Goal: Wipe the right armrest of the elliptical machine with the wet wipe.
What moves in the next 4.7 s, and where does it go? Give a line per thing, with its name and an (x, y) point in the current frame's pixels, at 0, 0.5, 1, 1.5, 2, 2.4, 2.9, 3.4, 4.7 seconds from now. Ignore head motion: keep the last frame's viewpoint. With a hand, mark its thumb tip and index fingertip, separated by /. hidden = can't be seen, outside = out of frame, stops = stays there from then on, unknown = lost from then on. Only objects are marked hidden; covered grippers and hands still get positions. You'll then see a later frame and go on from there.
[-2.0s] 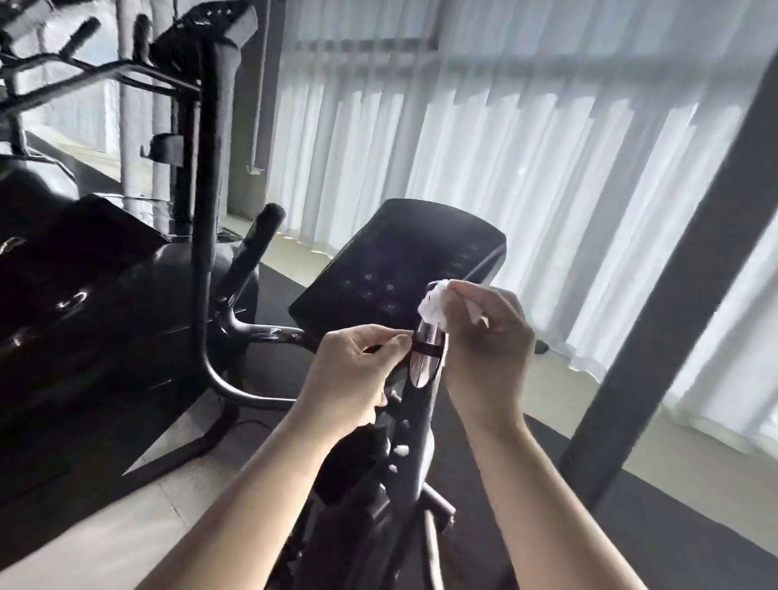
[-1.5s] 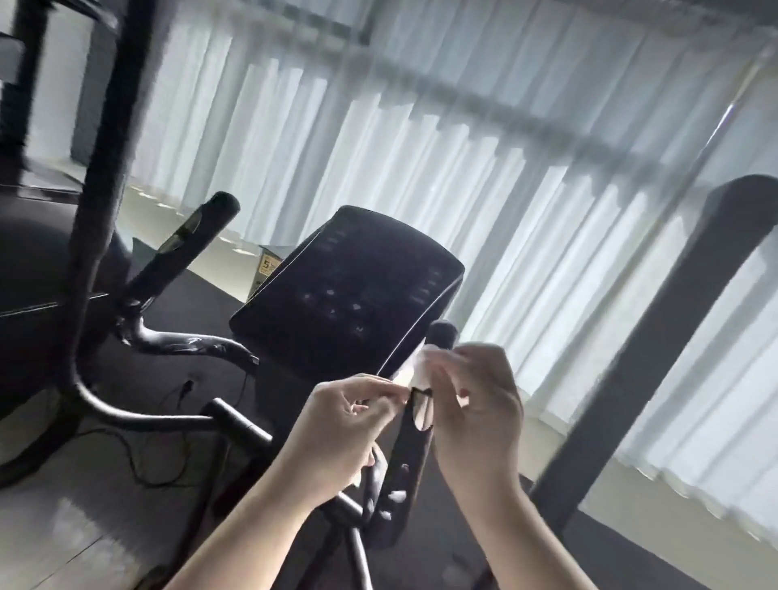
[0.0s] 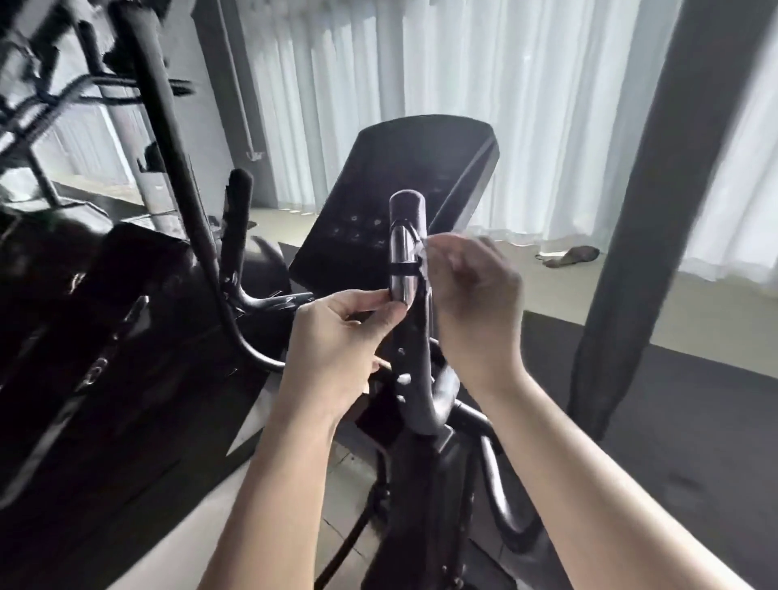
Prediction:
small crumpled white wet wipe: (423, 255) (425, 248) (420, 330) (411, 393) (395, 392) (388, 398) (395, 416) (364, 382) (384, 303)
larger white tissue wipe: hidden (372, 398) (367, 396) (353, 444) (350, 454) (346, 458) (342, 472) hidden hidden
left hand: (401, 299)/(403, 291) (396, 307)/(405, 300) (391, 301)/(394, 303) (381, 358)/(391, 357) (380, 371)/(388, 370) (372, 376)/(381, 375) (368, 389)/(376, 384) (366, 385)/(357, 387) (385, 317)/(392, 316)
right hand: (433, 253)/(424, 249) (426, 248)/(430, 236) (423, 326)/(428, 323) (414, 393)/(417, 390) (400, 384)/(397, 381) (397, 409)/(395, 399) (405, 432)/(400, 424) (401, 406)/(369, 383) (443, 379)/(408, 351)

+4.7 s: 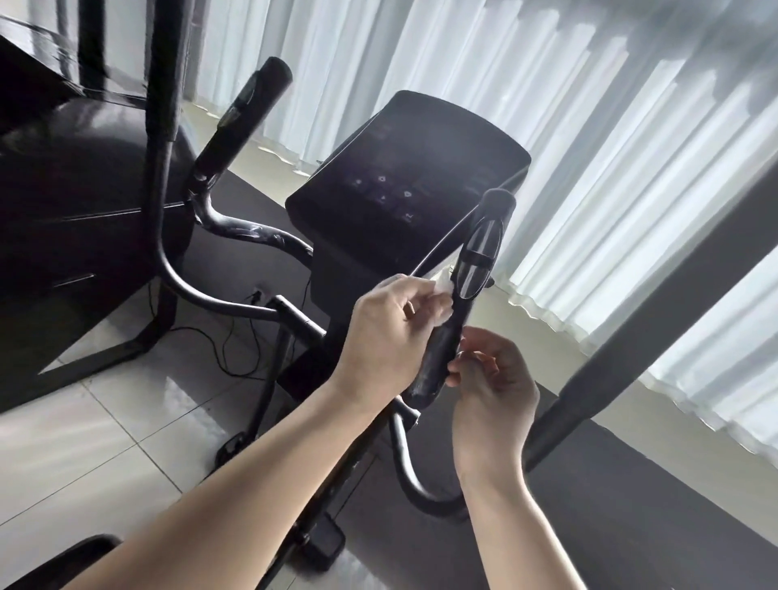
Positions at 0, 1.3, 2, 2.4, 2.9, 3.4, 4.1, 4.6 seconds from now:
small crumpled white wet wipe: (442, 283) (476, 281) (444, 385) (455, 306) (457, 295) (446, 306) (458, 316) (419, 367)
left hand: (443, 297)/(444, 298) (474, 291)/(467, 288) (436, 392)/(441, 378) (403, 346)/(418, 334) (409, 349)/(427, 346) (411, 351)/(429, 346) (407, 351)/(426, 347) (406, 353)/(423, 356)
right hand: (468, 367)/(459, 336) (472, 373)/(470, 347) (452, 381)/(459, 372) (455, 314)/(458, 309) (465, 302)/(472, 309) (458, 308)/(454, 303) (476, 316)/(468, 309) (435, 375)/(431, 370)

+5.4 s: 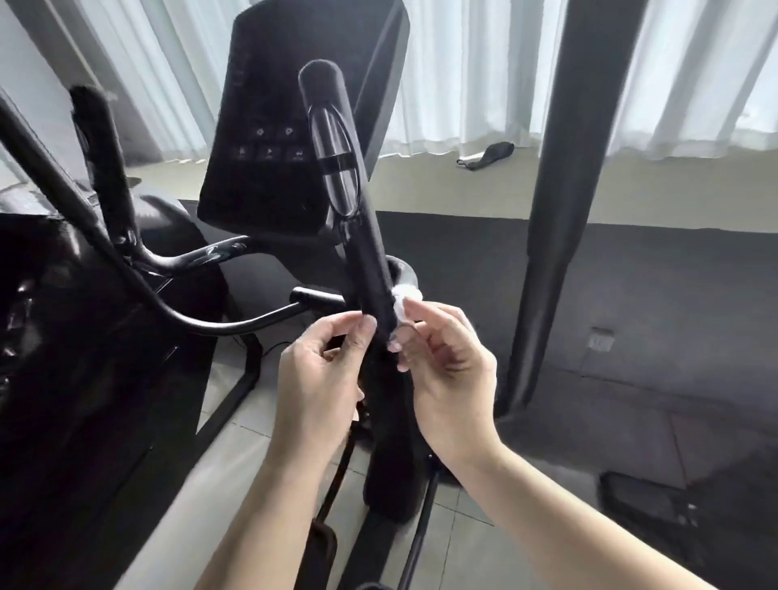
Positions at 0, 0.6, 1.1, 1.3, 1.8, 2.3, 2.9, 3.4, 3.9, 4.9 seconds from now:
small crumpled white wet wipe: (405, 302) (417, 319) (403, 302) (400, 288) (395, 292) (382, 257) (415, 274) (421, 289) (416, 330) (396, 335)
left hand: (368, 315)/(369, 317) (385, 307)/(383, 315) (395, 304)/(387, 304) (394, 305)/(385, 309) (396, 308)/(381, 313) (380, 310)/(376, 313) (400, 308)/(383, 318) (400, 309)/(379, 321) (403, 310)/(377, 322) (376, 304)/(376, 328)
right hand: (405, 332)/(402, 307) (422, 323)/(414, 313) (411, 319)/(404, 310) (407, 306)/(401, 293) (398, 310)/(395, 301) (385, 275)/(389, 270) (421, 291)/(412, 283) (422, 289)/(419, 286) (417, 331)/(409, 336) (395, 344)/(394, 336)

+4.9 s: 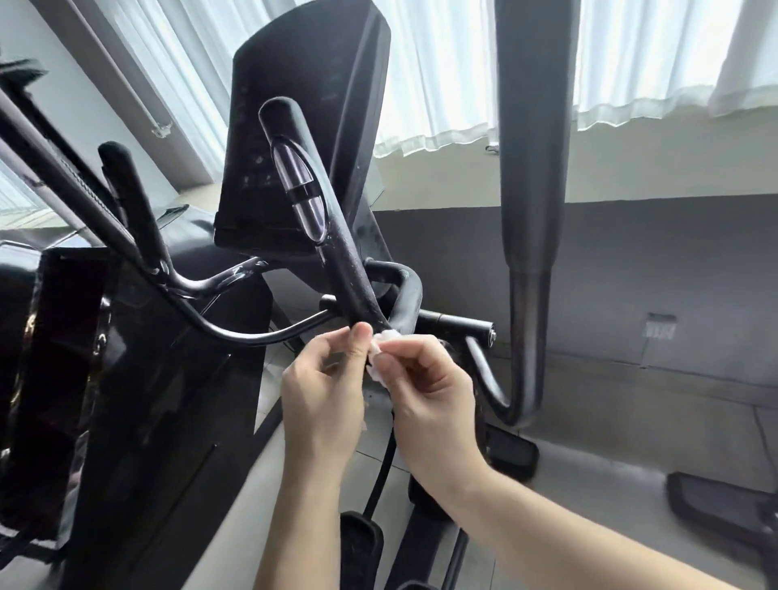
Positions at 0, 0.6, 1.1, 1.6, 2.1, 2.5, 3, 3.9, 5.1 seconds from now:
small crumpled white wet wipe: (382, 349) (395, 382) (358, 347) (385, 361) (363, 354) (380, 338) (372, 341) (382, 328) (373, 278)
larger white tissue wipe: hidden hidden hidden hidden (386, 415) (400, 401) hidden hidden hidden
left hand: (357, 321)/(364, 343) (387, 381)/(388, 376) (352, 342)/(343, 341) (383, 353)/(376, 355) (354, 345)/(358, 351) (372, 326)/(382, 335) (368, 348)/(375, 344) (376, 326)/(380, 327) (362, 273)/(370, 280)
right hand: (382, 358)/(378, 350) (399, 382)/(393, 390) (432, 361)/(411, 354) (425, 360)/(402, 354) (431, 347)/(406, 339) (411, 350)/(391, 332) (378, 363)/(372, 331) (390, 354)/(379, 338) (397, 354)/(382, 342)

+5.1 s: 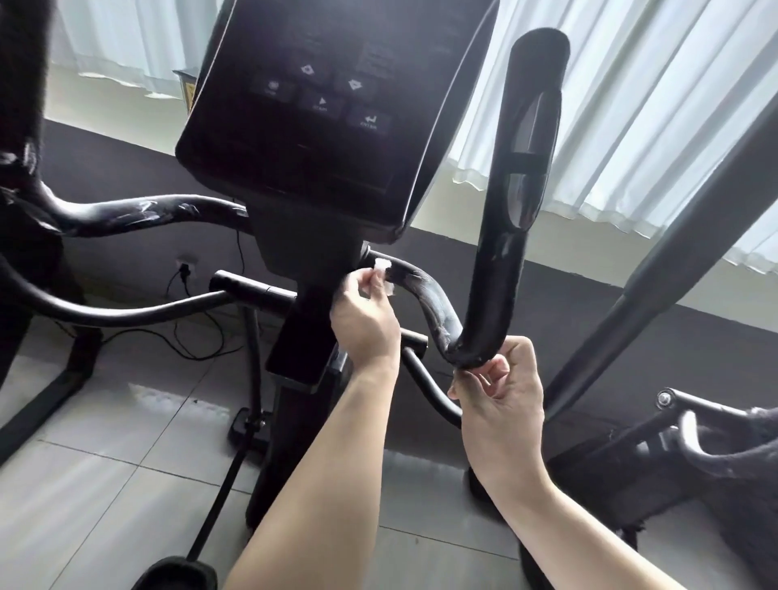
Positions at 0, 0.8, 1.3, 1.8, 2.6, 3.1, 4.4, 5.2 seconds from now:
small crumpled white wet wipe: (383, 273) (394, 261) (450, 300) (446, 296) (423, 331) (435, 348) (452, 295) (439, 308)
left hand: (373, 265)/(373, 274) (386, 262)/(385, 263) (445, 294)/(443, 309) (434, 292)/(430, 309) (423, 319)/(425, 330) (453, 352)/(444, 365) (504, 331)/(492, 335) (514, 330)/(485, 335)
right hand: (458, 369)/(473, 357) (458, 378)/(472, 351) (454, 379)/(471, 349) (456, 381)/(473, 347) (457, 381)/(472, 352) (480, 372)/(482, 348) (455, 309)/(455, 297) (442, 300)/(441, 290)

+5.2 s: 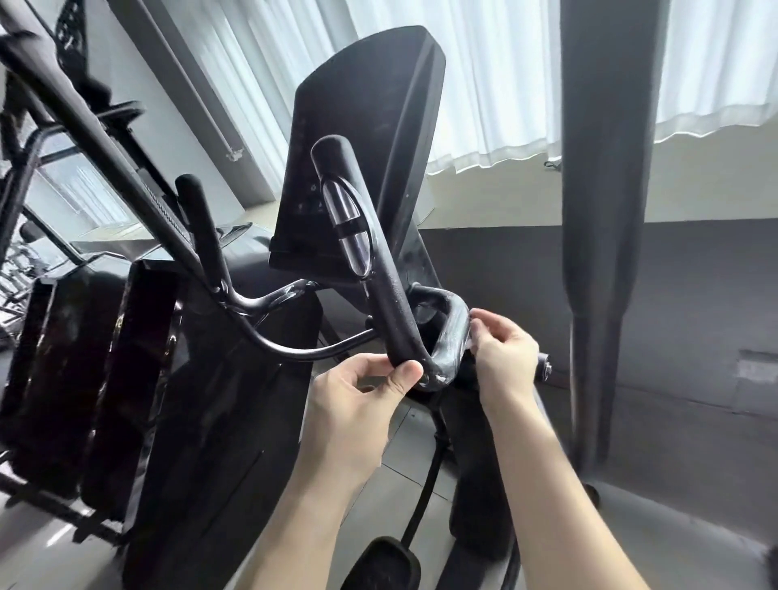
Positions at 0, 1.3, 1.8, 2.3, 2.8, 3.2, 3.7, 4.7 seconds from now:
small crumpled white wet wipe: (469, 331) (427, 292) (456, 346) (416, 471) (381, 530) (339, 507) hidden hidden
larger white tissue wipe: hidden hidden hidden hidden (399, 515) (423, 538) (438, 515) (456, 500)
left hand: (410, 356)/(405, 361) (413, 364)/(402, 357) (414, 359)/(405, 367) (424, 455)/(425, 453) (354, 471)/(396, 491) (311, 457)/(342, 502) (419, 504)/(432, 494) (385, 527)/(408, 506)
right hand: (472, 322)/(467, 313) (430, 294)/(429, 288) (462, 342)/(456, 339) (423, 488)/(419, 481) outside/(385, 533) (436, 532)/(433, 535) (457, 505)/(448, 489) (531, 441)/(519, 454)

